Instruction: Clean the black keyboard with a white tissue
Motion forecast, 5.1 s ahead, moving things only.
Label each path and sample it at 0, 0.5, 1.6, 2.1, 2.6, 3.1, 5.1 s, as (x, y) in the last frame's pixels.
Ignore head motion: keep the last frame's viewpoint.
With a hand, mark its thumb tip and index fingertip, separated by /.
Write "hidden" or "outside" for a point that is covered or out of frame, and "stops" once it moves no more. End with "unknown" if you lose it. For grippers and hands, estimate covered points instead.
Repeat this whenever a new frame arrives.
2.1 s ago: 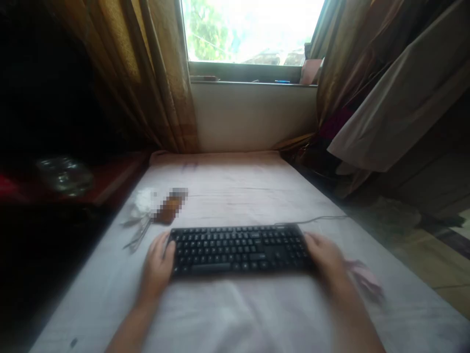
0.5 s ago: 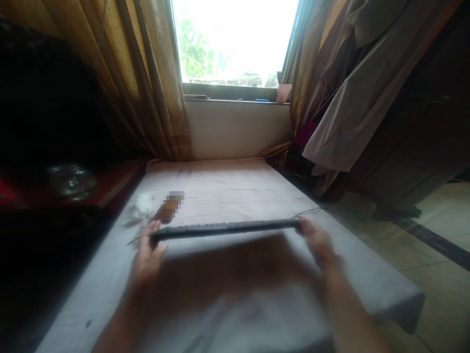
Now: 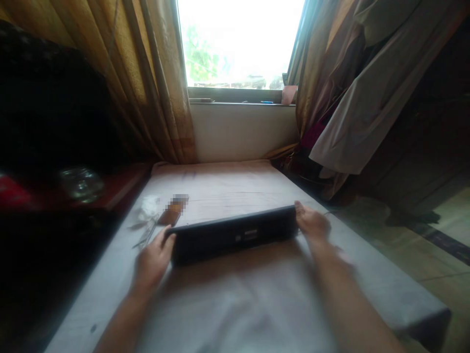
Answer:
black keyboard: (235, 235) (226, 237) (225, 239) (228, 238) (236, 222) (238, 245) (242, 252)
right hand: (296, 202)/(298, 214) (267, 211)/(277, 201) (220, 246)/(223, 222) (276, 203)/(285, 200) (304, 201)/(294, 200) (306, 236)/(300, 229) (299, 214)/(300, 217)

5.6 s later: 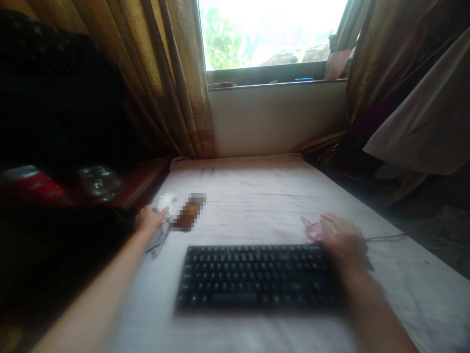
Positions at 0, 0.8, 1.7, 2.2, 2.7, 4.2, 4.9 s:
white tissue: (164, 205) (220, 232) (224, 284) (200, 245) (202, 245) (203, 259) (201, 269)
left hand: (162, 204)/(156, 201) (208, 234)/(207, 232) (222, 275)/(222, 285) (185, 257)/(187, 245) (184, 260)/(192, 247) (186, 258)/(191, 252) (190, 259)/(193, 259)
right hand: (324, 221)/(320, 217) (247, 256)/(245, 229) (228, 290)/(219, 284) (203, 243)/(200, 243) (207, 246)/(203, 253) (201, 255)/(198, 256) (199, 256)/(196, 254)

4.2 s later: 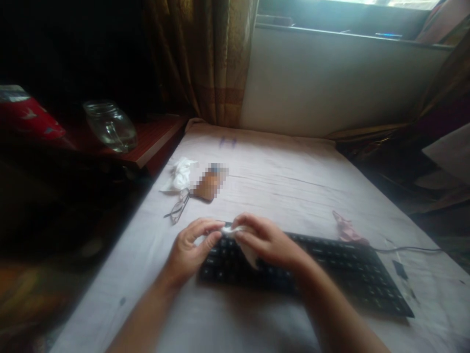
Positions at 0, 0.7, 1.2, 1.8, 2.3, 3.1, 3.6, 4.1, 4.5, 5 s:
white tissue: (239, 238) (237, 249) (241, 251) (238, 251) (250, 249) (247, 238) (280, 213) (290, 208) (292, 270) (269, 267)
left hand: (219, 233)/(223, 228) (223, 236)/(225, 236) (231, 240)/(231, 239) (224, 238)/(220, 235) (235, 248)/(229, 242) (221, 234)/(216, 220) (246, 218)/(255, 207) unknown
right hand: (237, 234)/(232, 234) (234, 235)/(229, 231) (241, 240)/(235, 229) (255, 249)/(248, 246) (285, 228)/(279, 236) (299, 228)/(289, 222) (319, 213)/(307, 215) (351, 193)/(337, 194) (345, 284)/(330, 281) (303, 252)/(291, 242)

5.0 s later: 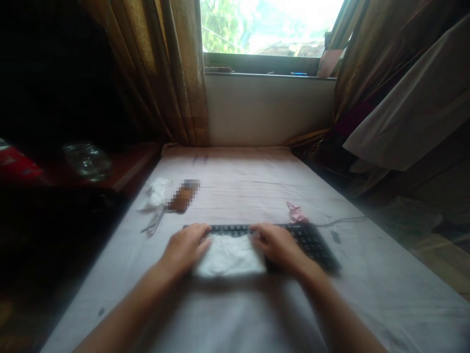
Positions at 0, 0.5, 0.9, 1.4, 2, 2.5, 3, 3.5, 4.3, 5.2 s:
white tissue: (231, 255) (231, 255) (231, 251) (231, 248) (230, 248) (244, 248) (232, 244) (228, 238) (235, 254) (231, 265)
left hand: (207, 240)/(209, 234) (209, 242)/(210, 239) (208, 238)/(205, 239) (206, 233)/(203, 233) (199, 242)/(206, 247) (227, 243)/(227, 246) (229, 246)/(231, 246) (228, 241)/(229, 237) (233, 257)/(230, 255) (229, 268)/(227, 265)
right hand: (256, 237)/(249, 232) (253, 239)/(250, 240) (262, 238)/(253, 234) (263, 239)/(259, 237) (265, 246)/(254, 250) (262, 239)/(251, 227) (240, 243)/(235, 245) (226, 263)/(226, 241) (238, 261)/(233, 250) (239, 269)/(234, 271)

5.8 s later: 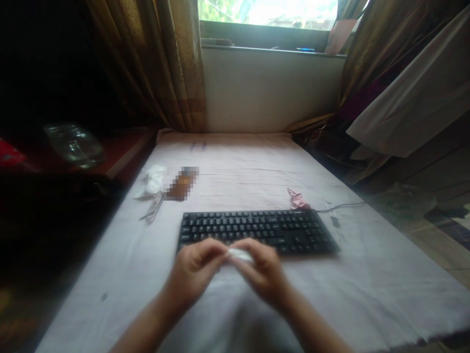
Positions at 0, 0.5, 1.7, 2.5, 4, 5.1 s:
white tissue: (239, 255) (221, 227) hidden (203, 212) (201, 219) (227, 212)
left hand: (228, 256)/(228, 260) (192, 232)/(194, 231) (177, 227)/(183, 221) (178, 227)/(185, 216) stops
right hand: (231, 257)/(230, 254) (215, 227)/(215, 230) (186, 216)/(191, 220) (198, 214)/(198, 215) (200, 218)/(200, 219) (229, 214)/(226, 217)

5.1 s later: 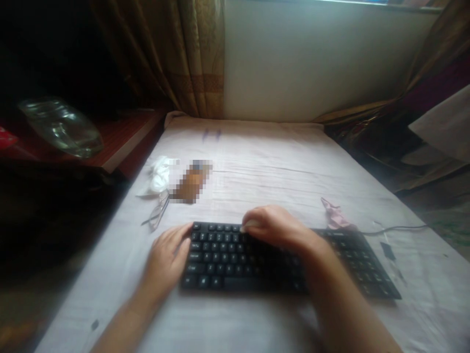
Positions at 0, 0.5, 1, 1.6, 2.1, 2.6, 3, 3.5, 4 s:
white tissue: (247, 227) (239, 221) (266, 220) (292, 220) (328, 220) (350, 227) (367, 232) (364, 229) (318, 205)
left hand: (186, 240)/(192, 225) (187, 239)/(192, 226) (187, 239)/(191, 225) (187, 239)/(191, 224) (186, 238)/(188, 224) (185, 237)/(187, 223) (185, 237)/(186, 224) (178, 235)/(179, 222) (178, 234)/(180, 222)
right hand: (249, 229)/(245, 231) (240, 222)/(236, 224) (270, 224)/(263, 227) (295, 225)/(287, 229) (335, 229)/(323, 233) (354, 231)/(343, 231) (368, 233)/(358, 230) (358, 231)/(355, 230) (322, 205)/(315, 206)

